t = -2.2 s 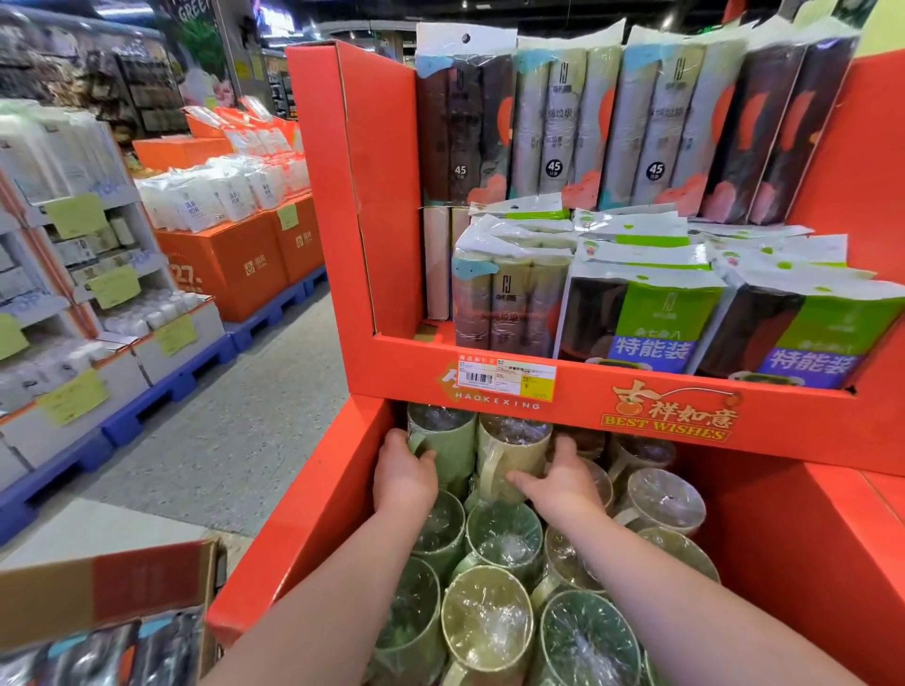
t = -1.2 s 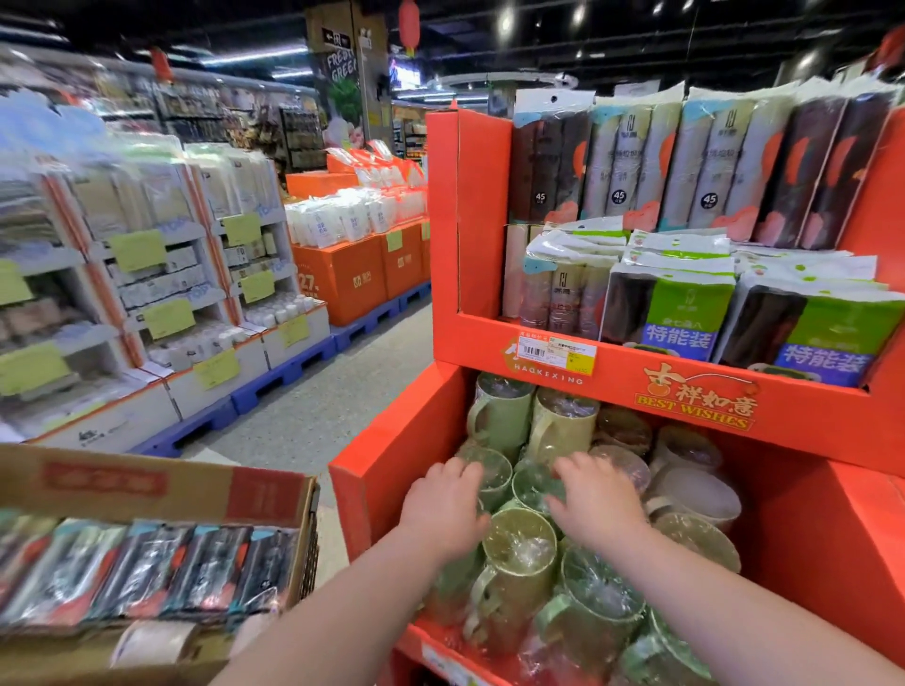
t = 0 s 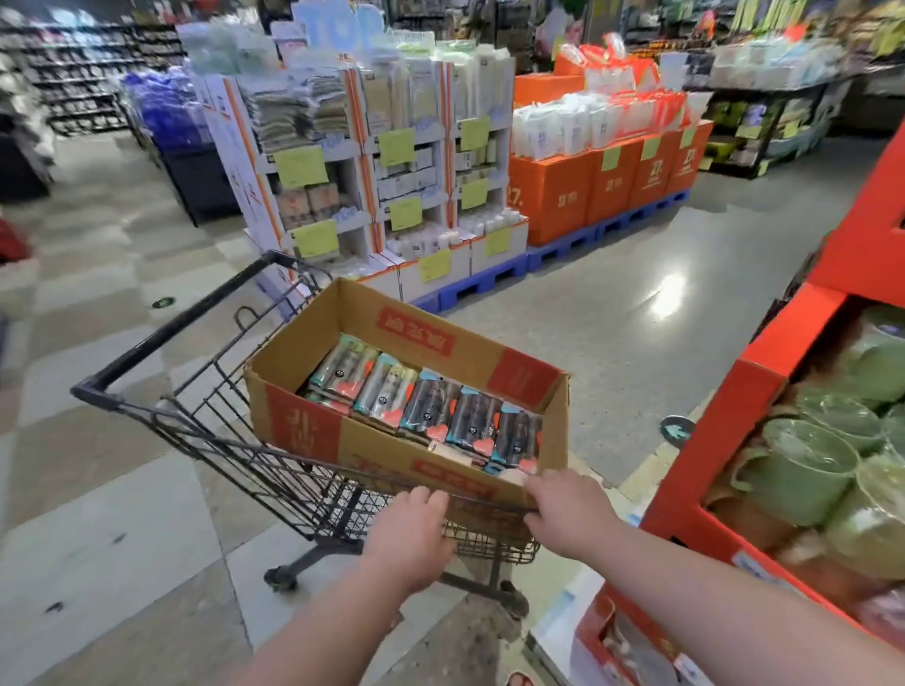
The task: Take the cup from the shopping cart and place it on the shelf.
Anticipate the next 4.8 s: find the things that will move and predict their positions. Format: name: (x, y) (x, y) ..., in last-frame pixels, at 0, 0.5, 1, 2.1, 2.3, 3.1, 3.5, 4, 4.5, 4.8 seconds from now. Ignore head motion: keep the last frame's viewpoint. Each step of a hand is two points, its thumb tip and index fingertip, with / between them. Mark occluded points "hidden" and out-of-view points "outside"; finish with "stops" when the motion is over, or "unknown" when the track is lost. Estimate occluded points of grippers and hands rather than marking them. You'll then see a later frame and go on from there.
beige plastic-wrapped mug: (452, 455) (452, 455) (452, 455) (437, 443) (437, 442) (446, 432) (459, 401) (508, 414) (657, 546) (783, 608)
pinkish plastic-wrapped mug: (515, 478) (515, 478) (515, 478) (496, 481) (495, 481) (493, 453) (507, 425) (566, 442) (759, 630) outside
left hand: (455, 527)/(444, 497) (446, 455)/(435, 438) (439, 445)/(432, 444) (435, 468)/(446, 465) (437, 463)/(444, 461) (441, 429)/(440, 426) (454, 404)/(454, 403) (497, 418)/(494, 418) (632, 530)/(618, 535) (742, 575)/(741, 582)
right hand: (529, 505)/(528, 491) (504, 450)/(500, 445) (515, 452)/(515, 450) (514, 478)/(525, 476) (517, 481)/(524, 475) (510, 457)/(514, 454) (523, 427)/(529, 433) (591, 461)/(593, 455) (807, 677)/outside outside

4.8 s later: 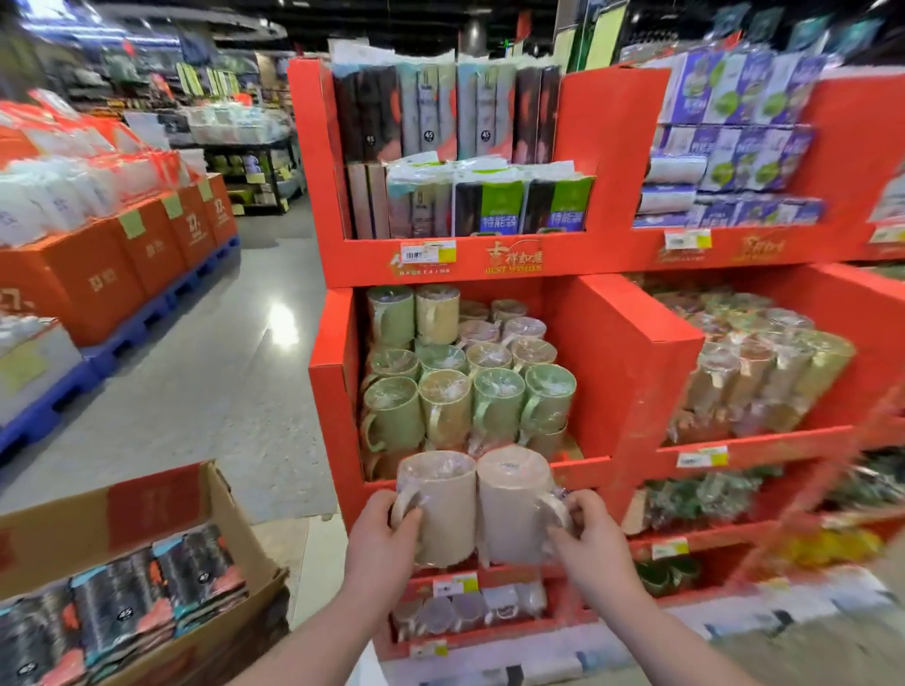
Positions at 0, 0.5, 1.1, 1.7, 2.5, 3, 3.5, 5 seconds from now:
beige plastic-wrapped mug: (437, 506) (483, 397) (466, 328) (488, 298) (492, 293) (492, 277) (492, 277) (489, 305)
pinkish plastic-wrapped mug: (515, 505) (554, 420) (526, 341) (533, 318) (531, 316) (542, 295) (540, 279) (535, 307)
left hand: (415, 505)/(416, 511) (459, 401)/(456, 409) (446, 340)/(446, 342) (473, 316)/(471, 316) (482, 316)/(465, 305) (546, 305)/(539, 258) (512, 272)/(510, 271) (476, 307)/(468, 313)
right hand: (544, 516)/(560, 520) (586, 435)/(597, 435) (554, 355)/(559, 350) (556, 334)/(560, 328) (551, 334)/(553, 328) (552, 297)/(548, 288) (538, 298)/(568, 265) (516, 307)/(559, 296)

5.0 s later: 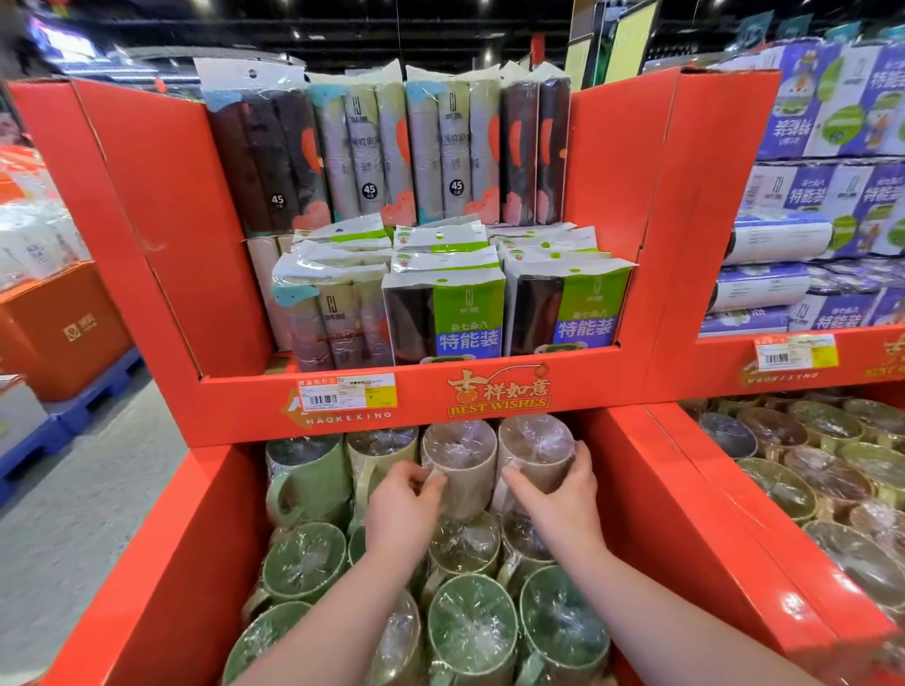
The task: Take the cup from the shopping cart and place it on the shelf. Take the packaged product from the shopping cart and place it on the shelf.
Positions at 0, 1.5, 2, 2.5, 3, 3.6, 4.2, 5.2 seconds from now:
left hand: (437, 466)/(427, 473) (443, 533)/(433, 497) (411, 613)/(402, 549) outside outside unknown
right hand: (502, 470)/(573, 437) (507, 501)/(526, 470) (459, 605)/(474, 556) outside/(471, 682) outside outside unknown

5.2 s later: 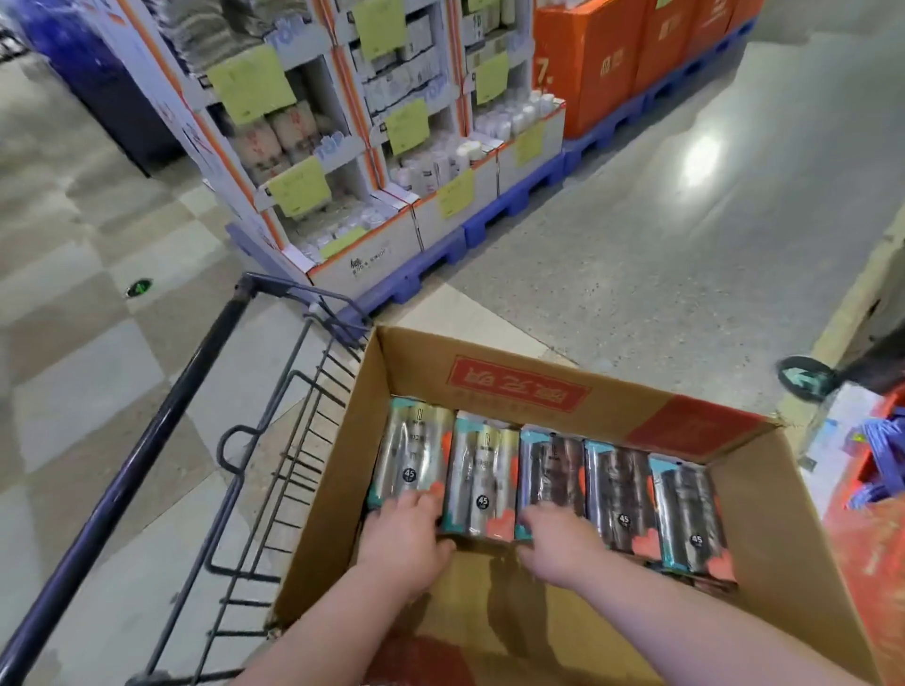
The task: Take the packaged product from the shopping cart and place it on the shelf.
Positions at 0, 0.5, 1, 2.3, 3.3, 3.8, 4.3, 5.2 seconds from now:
grey-green trash bag three-roll pack: (412, 453) (414, 451) (415, 462) (408, 486) (454, 524) (461, 521) (574, 570) hidden
grey trash bag pack with white hang tab: (482, 478) (481, 478) (481, 485) (477, 513) (527, 510) (556, 532) (740, 643) hidden
left hand: (454, 532)/(438, 478) (442, 475)/(419, 451) (438, 498)/(423, 457) (424, 506)/(405, 482) (452, 514)/(436, 505) (453, 517)/(444, 500) (563, 601)/(552, 564) unknown
right hand: (517, 546)/(515, 521) (496, 500)/(509, 466) (488, 492)/(498, 470) (485, 507)/(499, 503) (530, 503)/(545, 499) (563, 531)/(572, 519) (763, 670)/(779, 651) unknown

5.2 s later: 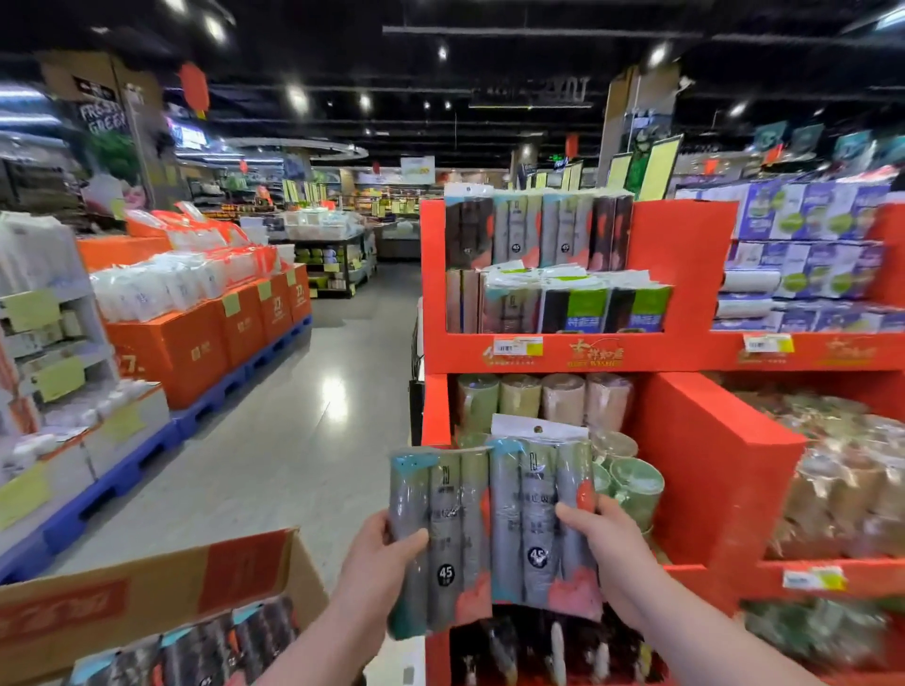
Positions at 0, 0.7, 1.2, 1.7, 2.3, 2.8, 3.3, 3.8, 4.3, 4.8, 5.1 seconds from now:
grey-green trash bag three-roll pack: (440, 539) (535, 456) (490, 361) (459, 324) (456, 313) (463, 314) (468, 313) (465, 314) (463, 316) (475, 293) (481, 277)
grey trash bag pack with white hang tab: (543, 519) (627, 437) (582, 343) (533, 289) (517, 279) (527, 283) (526, 292) stops
left hand: (422, 534)/(419, 520) (515, 449)/(508, 440) (474, 356)/(473, 351) (446, 320)/(449, 316) (441, 310)/(443, 305) (447, 312)/(449, 306) (452, 312)/(455, 303) (449, 313)/(451, 305) (447, 315)/(448, 307) (463, 296)/(457, 287) (474, 277)/(467, 267)
right hand: (554, 511)/(555, 500) (624, 415)/(620, 414) (586, 330)/(591, 332) (543, 280)/(552, 288) (525, 277)/(532, 264) (532, 274)/(551, 243) (523, 295)/(515, 256) (522, 298)/(513, 283) (525, 303)/(510, 278) (485, 273)/(470, 232) (485, 262)/(465, 237)

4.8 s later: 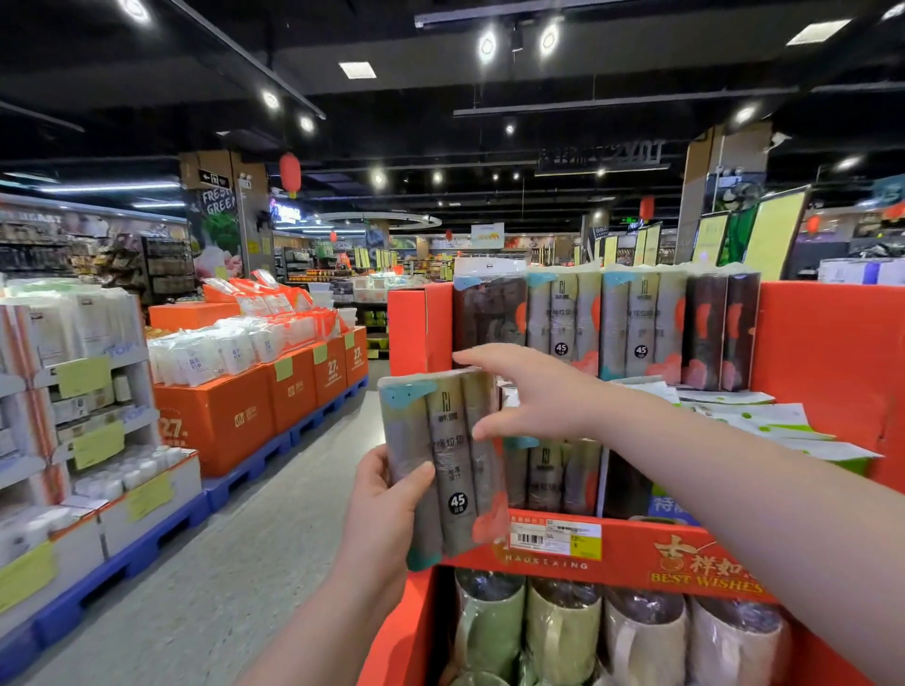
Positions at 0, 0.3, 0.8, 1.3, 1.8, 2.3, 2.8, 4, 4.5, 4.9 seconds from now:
grey-green trash bag three-roll pack: (445, 464) (460, 433) (460, 433) (463, 425) (455, 437) (454, 443) (464, 445) stops
left hand: (430, 461)/(424, 442) (451, 429)/(438, 410) (445, 404)/(382, 367) (460, 423)/(385, 366) (458, 426)/(391, 365) (452, 429)/(389, 367) (444, 435)/(391, 362) outside outside outside
right hand: (468, 425)/(450, 348) (475, 398)/(446, 353) (483, 389)/(457, 357) (484, 385)/(459, 359) (466, 408)/(452, 368) (457, 432)/(449, 386) (463, 419)/(464, 381) outside outside outside

